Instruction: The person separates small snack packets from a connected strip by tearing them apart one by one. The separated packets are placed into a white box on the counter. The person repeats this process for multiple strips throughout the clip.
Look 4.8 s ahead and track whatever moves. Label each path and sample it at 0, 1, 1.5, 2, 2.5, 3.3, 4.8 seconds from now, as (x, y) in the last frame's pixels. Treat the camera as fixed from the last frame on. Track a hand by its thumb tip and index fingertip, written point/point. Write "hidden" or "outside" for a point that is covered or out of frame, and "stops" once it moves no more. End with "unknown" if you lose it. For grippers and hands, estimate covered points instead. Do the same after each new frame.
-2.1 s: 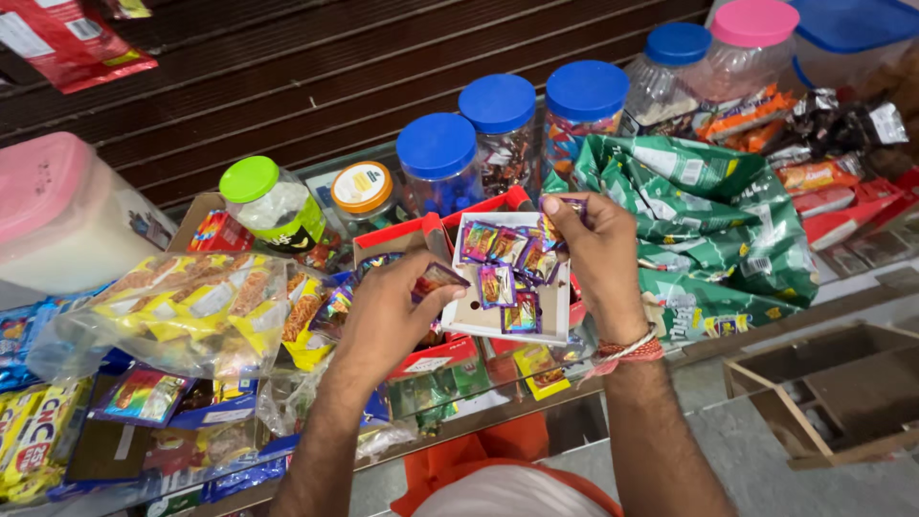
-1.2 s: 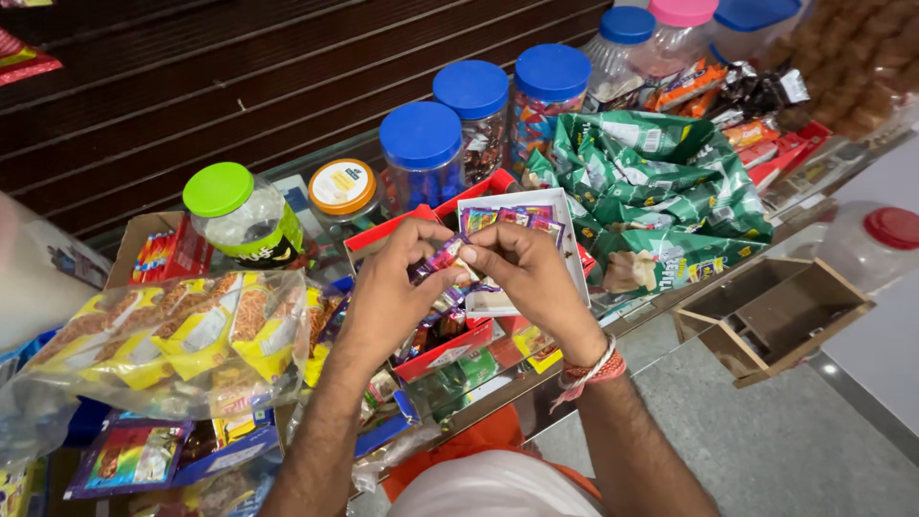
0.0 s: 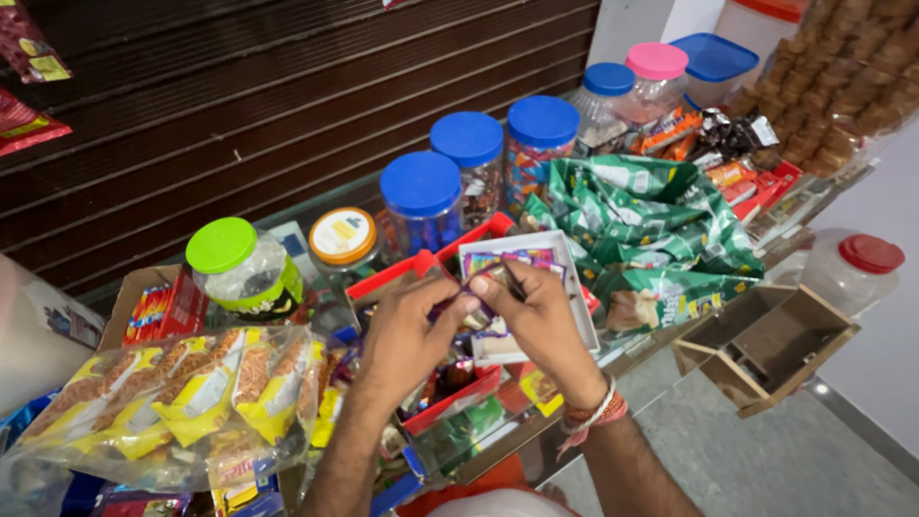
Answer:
strip of purple snack packets: (467, 299) (454, 293) (452, 299) (454, 298) (455, 300) (444, 296) (441, 301)
purple snack packet: hidden (485, 271) (491, 269) (495, 269) (504, 269) (548, 266) hidden
right hand: (479, 284)/(473, 291) (471, 273)/(466, 279) (477, 268)/(472, 273) (481, 267)/(474, 273) (490, 262)/(480, 266) (549, 238)/(544, 237) (469, 292)/(479, 285)

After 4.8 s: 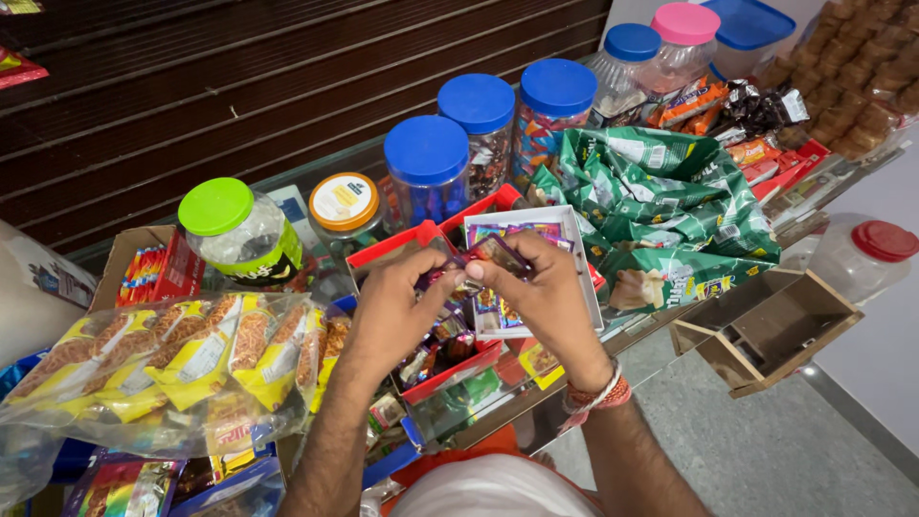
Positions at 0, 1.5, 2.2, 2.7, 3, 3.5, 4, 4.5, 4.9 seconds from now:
strip of purple snack packets: (445, 276) (452, 288) (448, 281) (453, 277) (455, 267) (455, 281) (452, 287) (453, 297) (458, 299)
purple snack packet: (497, 257) (501, 257) (534, 281) hidden hidden hidden hidden hidden hidden
left hand: (461, 276)/(447, 265) (489, 297)/(464, 281) (481, 289)/(459, 280) (464, 275)/(460, 262) (457, 275)/(446, 263) (463, 281)/(452, 276) (467, 283)/(455, 277) (471, 291)/(457, 290) (475, 289)/(466, 287)
right hand: (475, 267)/(485, 261) (488, 255)/(480, 258) (534, 248)/(552, 224) (475, 289)/(471, 255) (479, 267)/(472, 252) (477, 267)/(473, 269) (473, 269)/(476, 283) (476, 273)/(472, 284) (486, 265)/(474, 270)

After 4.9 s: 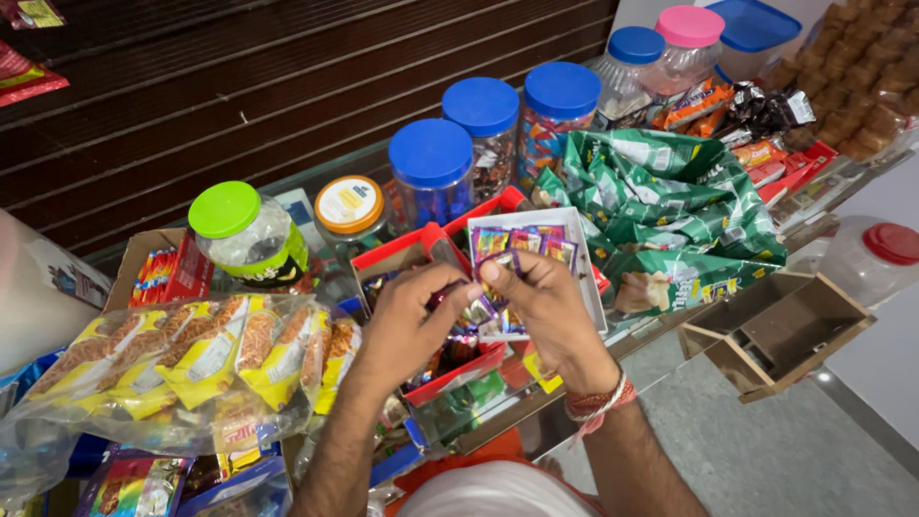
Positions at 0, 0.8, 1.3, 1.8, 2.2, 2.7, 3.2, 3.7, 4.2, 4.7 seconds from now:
strip of purple snack packets: (462, 302) (451, 297) (449, 296) (440, 292) (442, 297) (442, 297) (453, 301) (454, 297) (452, 296) (418, 284)
purple snack packet: (500, 267) (506, 265) (519, 266) (549, 258) hidden hidden hidden hidden hidden hidden
left hand: (478, 292)/(469, 290) (487, 306)/(471, 291) (487, 301)/(469, 291) (473, 298)/(456, 288) (477, 301)/(461, 292) (476, 302)/(453, 296) (490, 309)/(465, 300) (487, 306)/(465, 295) (488, 303)/(466, 294) (445, 285)/(440, 276)
right hand: (490, 268)/(478, 273) (497, 258)/(488, 272) (518, 249)/(508, 257) (538, 244)/(541, 247) (532, 253)/(542, 245) (515, 504)/(508, 496) outside outside outside/(448, 492) (417, 324)/(434, 236)

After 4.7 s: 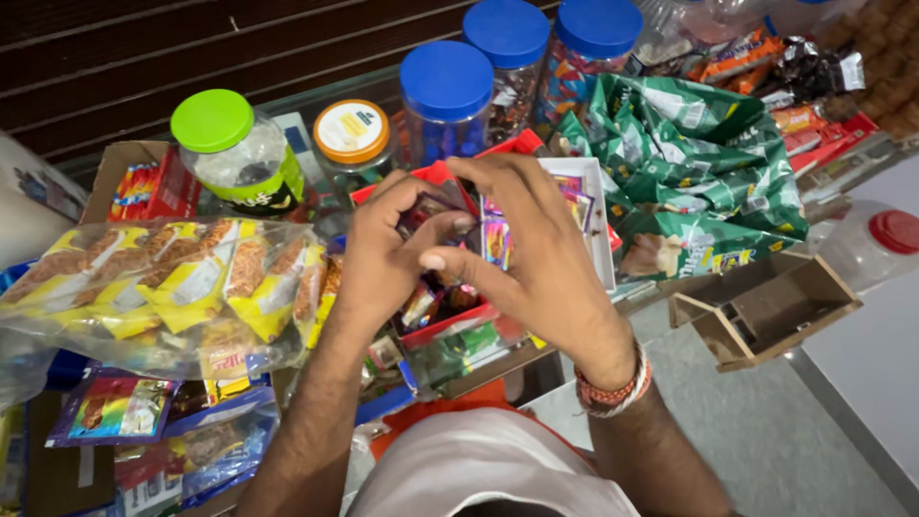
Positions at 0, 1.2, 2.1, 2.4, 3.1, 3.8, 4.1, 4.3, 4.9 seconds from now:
strip of purple snack packets: (428, 218) (441, 226) (464, 229) (464, 234) (459, 232) (443, 216) (453, 226) (456, 223) (465, 221)
purple snack packet: hidden (493, 203) (504, 208) (506, 217) (526, 203) (536, 212) hidden hidden hidden
left hand: (457, 222)/(452, 212) (466, 226)/(449, 225) (481, 230)/(462, 234) (498, 250)/(470, 233) (495, 240)/(465, 231) (466, 227)/(455, 221) (462, 223)/(473, 209) (459, 230)/(461, 201) (458, 235)/(452, 220)
right hand: (429, 260)/(457, 162) (479, 203)/(482, 215) (499, 202)/(493, 211) (503, 201)/(498, 211) (532, 182)/(520, 186) (550, 185)/(584, 163) (523, 197)/(534, 171) (476, 242)/(474, 207) (503, 217)/(502, 212)

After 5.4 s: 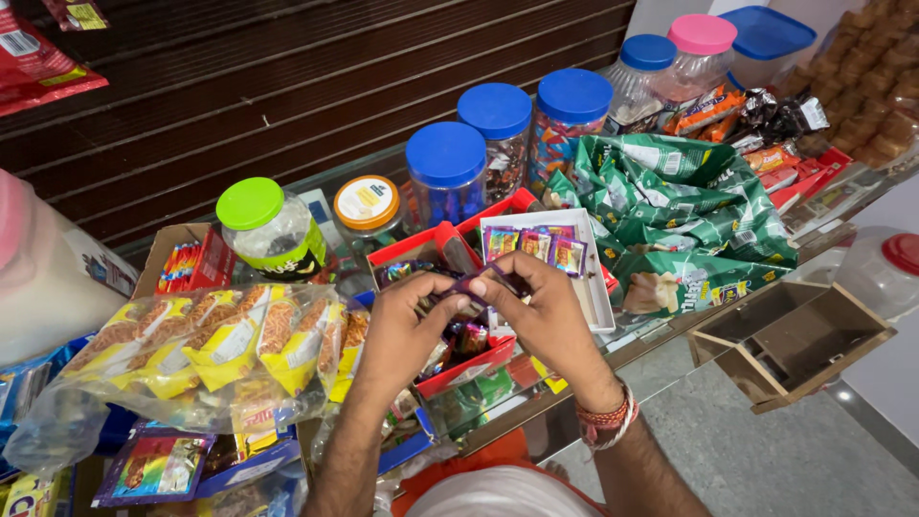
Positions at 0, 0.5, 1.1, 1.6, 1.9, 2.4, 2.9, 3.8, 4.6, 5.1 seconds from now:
purple snack packet: hidden (498, 280) (497, 278) (493, 277) (492, 275) (490, 277) (490, 279) (533, 271) (600, 253) (583, 253)
left hand: (463, 299)/(462, 292) (471, 299)/(457, 297) (476, 298)/(456, 300) (470, 297)/(453, 302) (470, 295)/(453, 300) (483, 306)/(459, 296) (483, 307)/(458, 298) (503, 308)/(482, 295) (488, 301)/(467, 296) (485, 303)/(469, 297)
right hand: (475, 285)/(480, 285) (479, 284)/(488, 290) (484, 277)/(492, 289) (481, 276)/(487, 288) (480, 273)/(487, 287) (487, 272)/(494, 283) (490, 268)/(493, 278) (542, 256)/(539, 263) (604, 241)/(598, 251) (593, 244)/(595, 227)

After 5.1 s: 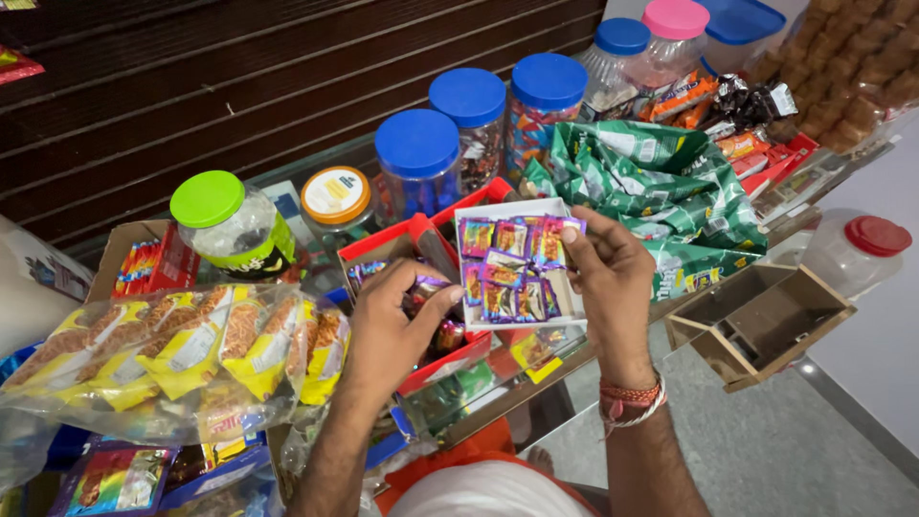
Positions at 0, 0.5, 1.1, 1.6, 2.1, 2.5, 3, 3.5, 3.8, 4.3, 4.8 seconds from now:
strip of purple snack packets: (427, 293) (421, 289) (423, 288) (432, 285) (435, 282) (446, 270) (452, 272) (444, 276) (432, 274) stops
left hand: (457, 293)/(441, 287) (452, 290)/(437, 286) (453, 290)/(436, 286) (449, 285)/(439, 269) (451, 285)/(438, 266) (455, 286)/(436, 271) (454, 295)/(431, 272) (446, 293)/(428, 278) stops
right hand: (569, 230)/(571, 212) (582, 229)/(581, 211) (558, 234)/(593, 197) (458, 297)/(454, 257) (450, 305)/(447, 251) (465, 285)/(461, 244) (469, 286)/(467, 247) (455, 289)/(456, 251) (444, 283)/(445, 250) stops

